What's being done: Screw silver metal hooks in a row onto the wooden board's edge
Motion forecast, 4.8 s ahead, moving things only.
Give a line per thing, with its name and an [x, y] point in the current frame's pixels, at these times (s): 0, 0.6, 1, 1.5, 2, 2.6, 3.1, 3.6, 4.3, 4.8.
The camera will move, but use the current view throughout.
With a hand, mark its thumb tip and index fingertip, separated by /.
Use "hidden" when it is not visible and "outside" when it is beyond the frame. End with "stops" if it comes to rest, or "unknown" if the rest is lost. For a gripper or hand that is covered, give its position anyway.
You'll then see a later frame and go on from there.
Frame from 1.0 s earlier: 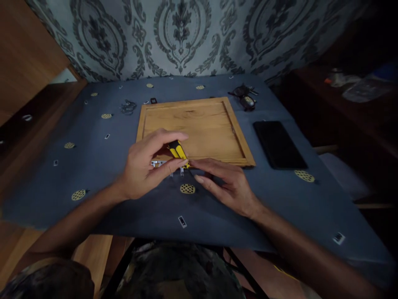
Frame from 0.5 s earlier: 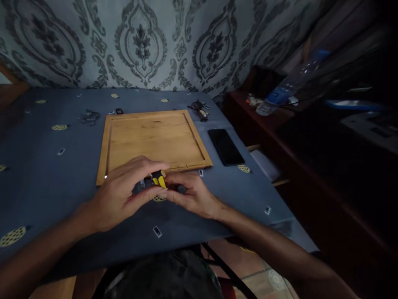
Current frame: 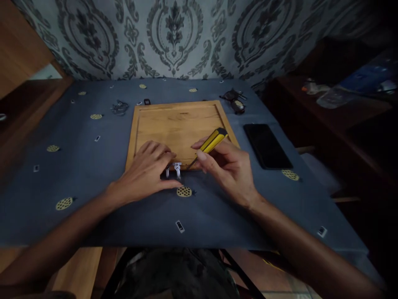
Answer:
yellow and black screwdriver: [208, 145] [200, 148] [228, 134] [237, 129] [224, 130] [211, 145] [205, 146] [201, 148] [207, 146] [202, 149]
left hand: [181, 185]/[173, 160] [179, 183]/[173, 166] [179, 183]/[171, 162] [164, 170]/[167, 158] [145, 239]/[158, 218] [183, 182]/[173, 167] stops
right hand: [194, 153]/[190, 150] [188, 154]/[186, 148] [209, 137]/[209, 134] [218, 131]/[219, 126] [211, 131]/[218, 120] [203, 148]/[199, 143] [196, 148]/[195, 143] [190, 154]/[189, 147] [193, 150]/[193, 145] [190, 153]/[190, 150]

